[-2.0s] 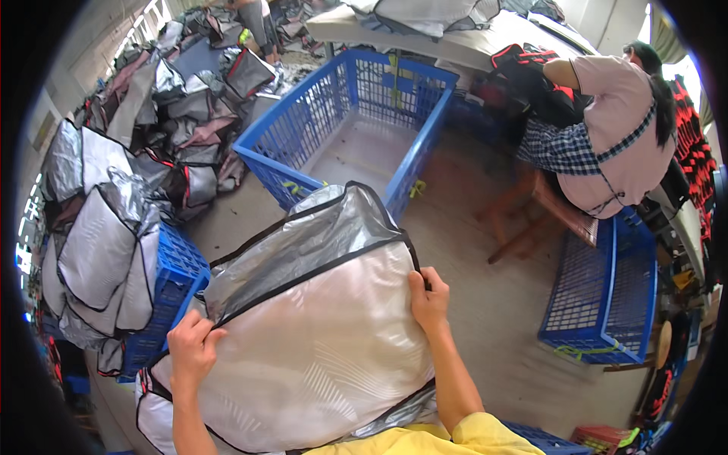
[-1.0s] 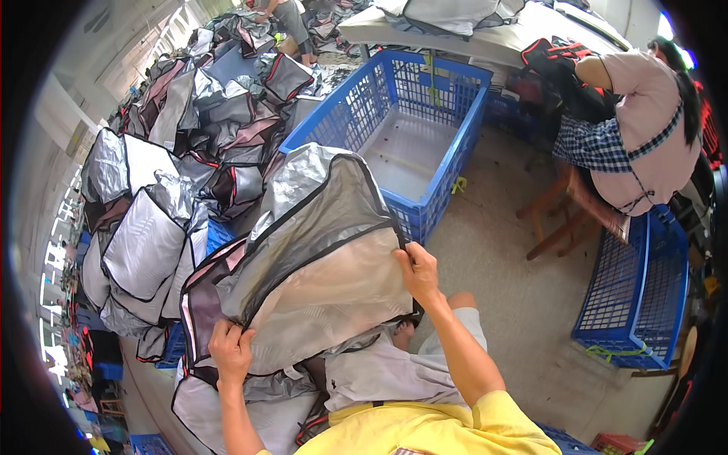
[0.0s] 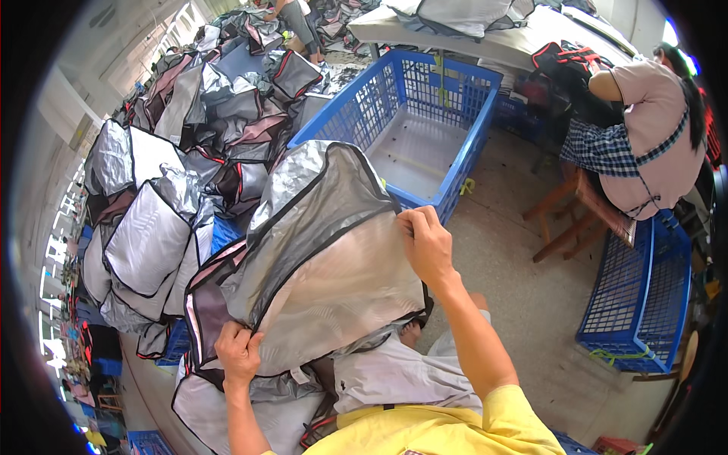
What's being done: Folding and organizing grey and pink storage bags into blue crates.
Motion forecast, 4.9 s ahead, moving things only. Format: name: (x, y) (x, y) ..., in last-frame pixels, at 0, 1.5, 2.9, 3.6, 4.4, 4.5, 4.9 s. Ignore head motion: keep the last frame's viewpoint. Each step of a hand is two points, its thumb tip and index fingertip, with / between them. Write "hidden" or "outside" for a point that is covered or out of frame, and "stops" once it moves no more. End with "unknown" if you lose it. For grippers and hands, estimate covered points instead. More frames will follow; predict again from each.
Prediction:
grey and pink storage bag with silver lining: (313, 262) (303, 285) (351, 300) (346, 295) (369, 309) (370, 309) (365, 315)
left hand: (265, 332)/(249, 340) (233, 283)/(221, 264) (359, 373)/(380, 357) (356, 304)/(349, 293) (325, 358)/(327, 354) (326, 363)/(327, 359) (290, 368)/(292, 367)
right hand: (407, 224)/(404, 218) (415, 243)/(408, 240) (485, 265)/(486, 277) (479, 314)/(482, 317) (529, 307)/(534, 301) (513, 290)/(520, 269) (433, 326)/(436, 311)

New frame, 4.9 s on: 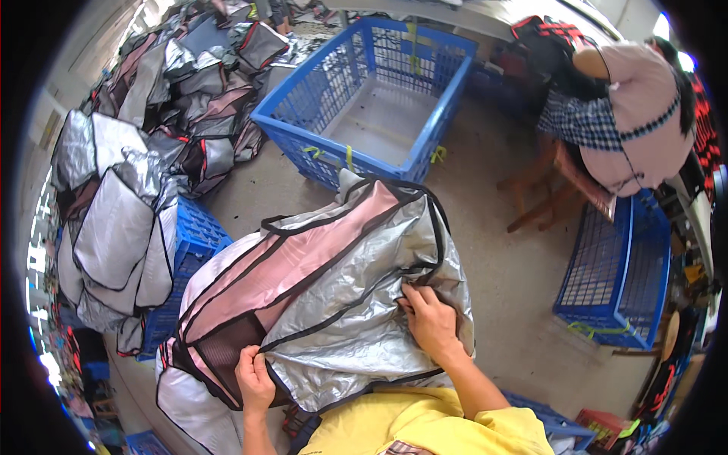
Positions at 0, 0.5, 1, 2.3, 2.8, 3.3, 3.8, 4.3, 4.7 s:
grey and pink storage bag with silver lining: (330, 293) (331, 294) (324, 296) (336, 301) (313, 313) (287, 243) (315, 264) (322, 266) (314, 275)
left hand: (258, 355)/(260, 353) (261, 357)/(260, 351) (341, 335)/(327, 308) (293, 316)/(289, 321) (263, 331)/(258, 333) (263, 356)/(262, 343) (331, 349)/(325, 339) (324, 333)/(322, 332) (345, 352)/(345, 336)
right hand: (402, 303)/(405, 286) (399, 314)/(402, 295) (427, 294)/(430, 279) (432, 295)/(434, 283) (390, 186)/(410, 188) (476, 187)/(481, 194) (456, 276)/(462, 272) (424, 249)/(432, 243) (433, 247)/(437, 247)

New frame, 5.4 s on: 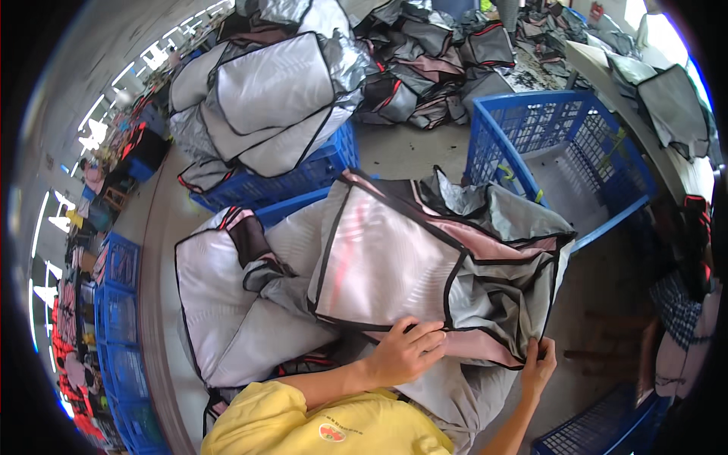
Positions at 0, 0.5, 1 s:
grey and pink storage bag with silver lining: (438, 267) (452, 266) (465, 274)
left hand: (433, 357)/(442, 348) (465, 297)/(460, 289) (453, 293)/(453, 290)

